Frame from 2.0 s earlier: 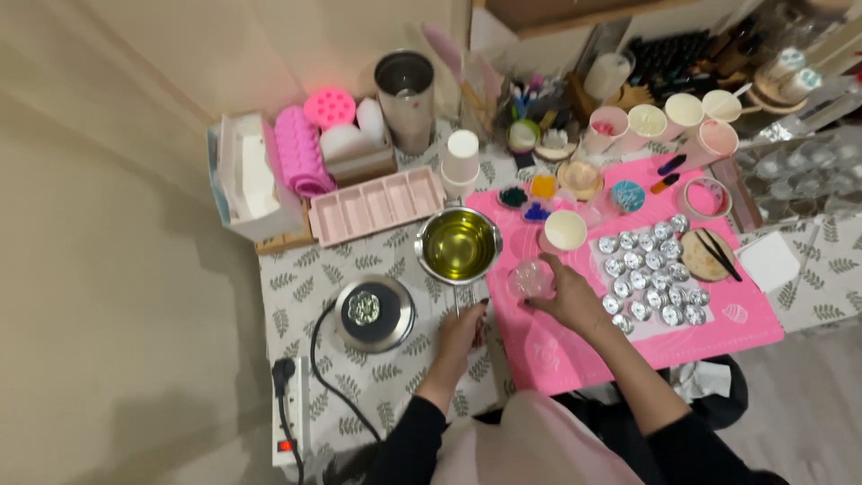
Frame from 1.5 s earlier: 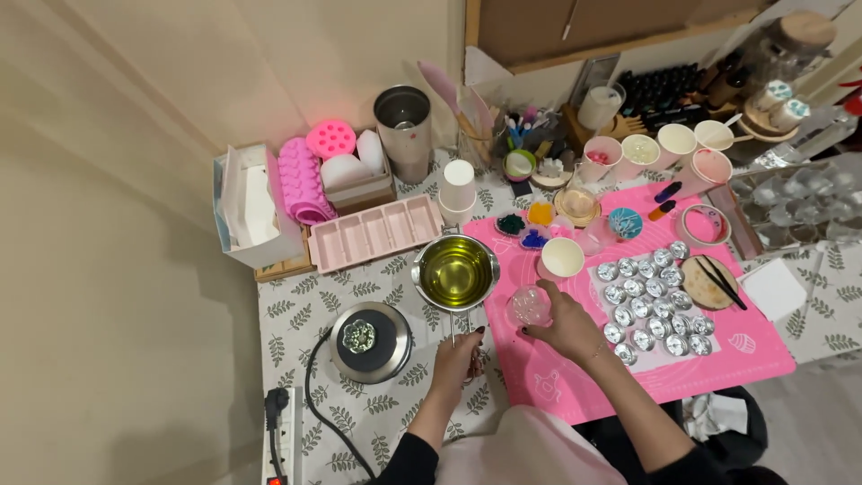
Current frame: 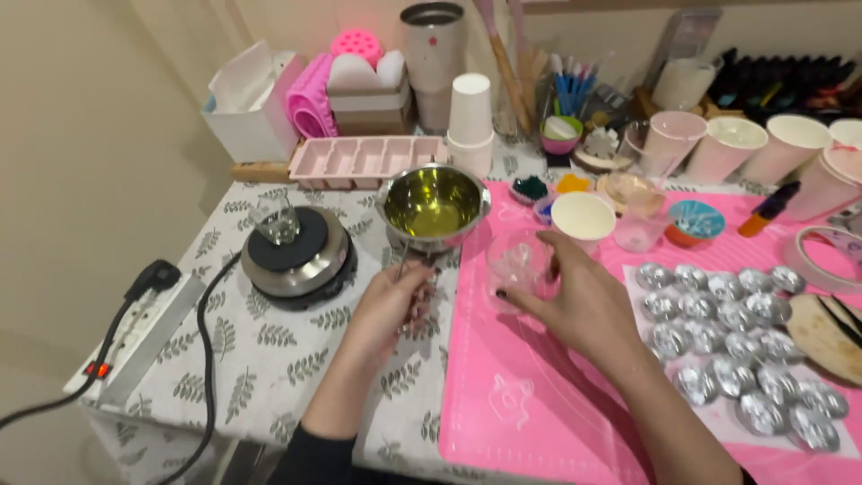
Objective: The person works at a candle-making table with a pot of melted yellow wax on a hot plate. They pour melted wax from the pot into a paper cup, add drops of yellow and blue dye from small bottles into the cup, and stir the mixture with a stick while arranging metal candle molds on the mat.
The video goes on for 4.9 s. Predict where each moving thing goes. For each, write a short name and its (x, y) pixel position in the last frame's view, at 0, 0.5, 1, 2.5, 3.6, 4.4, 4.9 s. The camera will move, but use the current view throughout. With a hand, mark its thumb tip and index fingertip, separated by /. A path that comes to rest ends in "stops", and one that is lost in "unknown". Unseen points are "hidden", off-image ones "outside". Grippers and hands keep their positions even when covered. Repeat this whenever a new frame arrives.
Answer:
right hand: (509, 294)/(547, 233) (514, 289)/(551, 224) (505, 285)/(540, 220) (517, 293)/(544, 242) (638, 253)/(632, 231) (641, 252)/(638, 231) (621, 262)/(622, 243)

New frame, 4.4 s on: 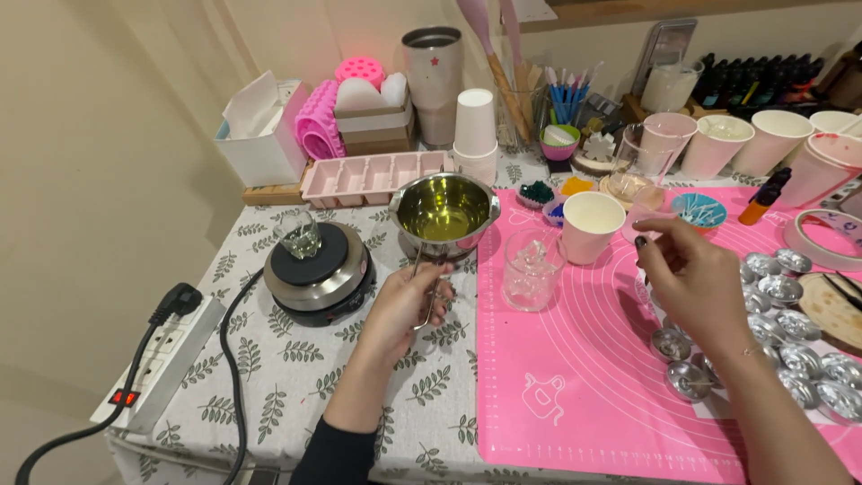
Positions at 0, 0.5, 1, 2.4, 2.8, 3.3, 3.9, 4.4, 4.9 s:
steel melting pot with wire handle: (443, 214) (444, 212) (447, 207) (447, 211) (448, 213) (450, 212) (448, 210) (451, 202) (442, 185)
white paper cup: (590, 225) (590, 225) (590, 225) (617, 251) (617, 251) (616, 251) (623, 244) (633, 237) (604, 285)
left hand: (439, 267)/(450, 274) (437, 265)/(451, 274) (445, 265)/(453, 274) (443, 269)/(453, 278) (438, 269)/(449, 279) (438, 270)/(448, 279) (434, 266)/(444, 276) (430, 261)/(441, 271) (409, 261)/(420, 274)
right hand: (645, 246)/(640, 228) (628, 258)/(626, 240) (606, 253)/(631, 190) (603, 267)/(648, 220) (601, 279)/(648, 211) (598, 272)/(640, 214) (606, 269)/(639, 211) (619, 262)/(655, 196) (594, 318)/(612, 240)

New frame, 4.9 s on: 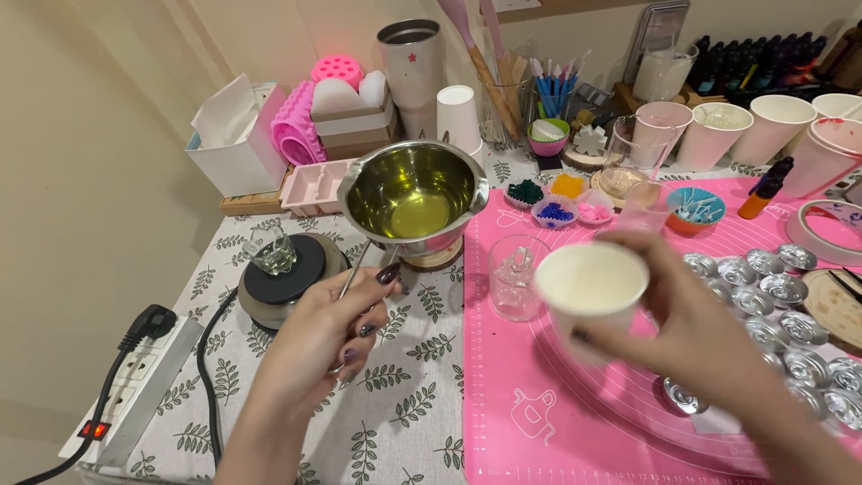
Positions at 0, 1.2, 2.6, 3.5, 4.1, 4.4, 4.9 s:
steel melting pot with wire handle: (414, 198) (393, 272) (415, 265) (418, 265) (417, 269) (415, 263) (408, 248)
white paper cup: (590, 296) (498, 330) (505, 334) (506, 334) (515, 328) (524, 323) (575, 302)
left hand: (382, 281)/(396, 293) (346, 376)/(349, 392) (366, 380)/(366, 372) (368, 378)/(369, 372) (371, 375)/(379, 381) (379, 363)/(382, 373) (368, 328)/(378, 336)
right hand: (581, 333)/(598, 247) (482, 367)/(534, 304) (487, 370)/(541, 310) (490, 370)/(540, 311) (499, 360)/(548, 304) (510, 355)/(558, 299) (556, 338)/(612, 272)

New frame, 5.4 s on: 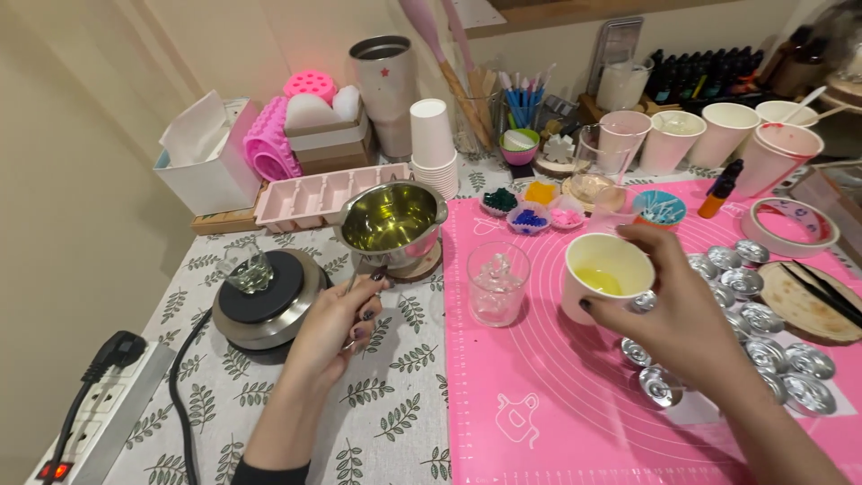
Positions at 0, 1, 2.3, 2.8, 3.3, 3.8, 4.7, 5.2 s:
white paper cup: (605, 276) (549, 344) (576, 333) (577, 347) (605, 335) stops
orange dye bottle with black cap: (719, 189) (719, 189) (717, 203) (735, 195) (639, 273) (627, 264) (618, 252) (613, 256)
left hand: (375, 281)/(386, 288) (443, 339)/(363, 280) (605, 367)/(554, 308) (602, 394)/(558, 327) (604, 355)/(593, 280) (611, 286)/(599, 260) (593, 255)/(570, 242) (593, 262)/(576, 250)
right hand: (592, 303)/(629, 231) (551, 394)/(556, 308) (714, 210)/(726, 189) (740, 196)/(733, 177) (665, 268)/(634, 267) (646, 263)/(621, 265) (640, 268)/(618, 242) (637, 271)/(615, 246)

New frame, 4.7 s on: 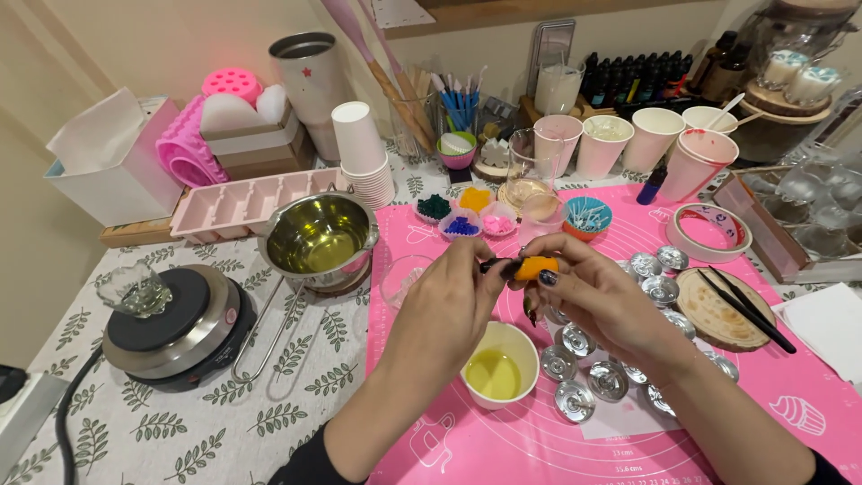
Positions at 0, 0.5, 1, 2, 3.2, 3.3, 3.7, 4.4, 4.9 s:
orange dye bottle with black cap: (527, 268) (522, 272) (524, 272) (522, 273) (542, 264) (552, 266) (642, 158) (591, 95) (592, 96)
left hand: (499, 273)/(478, 259) (498, 280)/(483, 268) (504, 284)/(487, 270) (502, 288)/(487, 275) (503, 268)/(494, 272) (510, 268)/(502, 268) (503, 257)/(496, 226) (459, 233)/(446, 188) (458, 228)/(447, 184)
right hand: (550, 283)/(532, 255) (550, 285)/(531, 258) (550, 285)/(529, 259) (547, 284)/(525, 270) (558, 268)/(541, 263) (556, 274)/(535, 259) (632, 160)/(611, 132) (598, 97)/(588, 82) (640, 72)/(636, 60)

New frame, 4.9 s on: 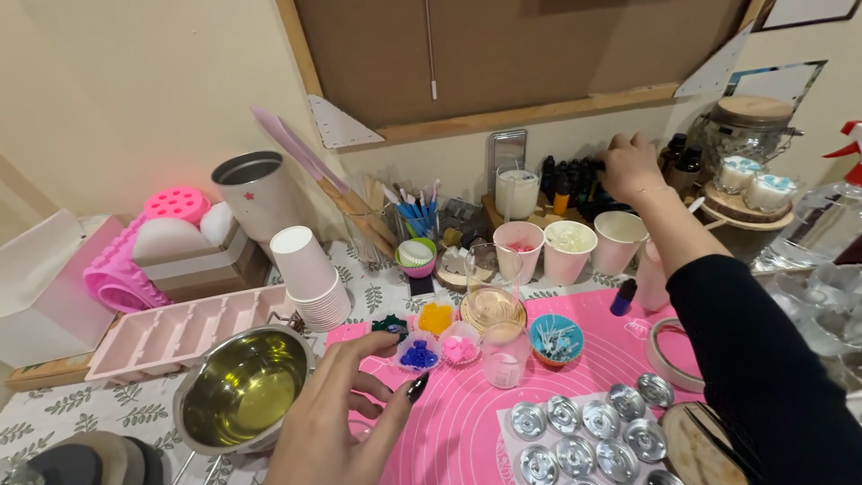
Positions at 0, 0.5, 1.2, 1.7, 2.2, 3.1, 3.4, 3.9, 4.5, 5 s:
yellow dye bottle with black cap: hidden (615, 155) (467, 442) (477, 449) outside outside outside (570, 457) (498, 482) (461, 456)
left hand: (405, 393)/(392, 337) (413, 405)/(391, 335) outside/(373, 434) (318, 431)/(455, 392) (329, 430)/(460, 396) (337, 425)/(454, 429) (341, 430)/(469, 403) (353, 428)/(476, 403) (393, 435)/(497, 416) outside/(471, 445)
right hand: (603, 172)/(598, 161) (620, 152)/(631, 139) (502, 426)/(491, 399) (541, 444)/(526, 424) (532, 482)/(521, 451) outside/(520, 462) outside/(534, 459) (553, 459)/(538, 432) (545, 472)/(534, 445) outside/(488, 456)

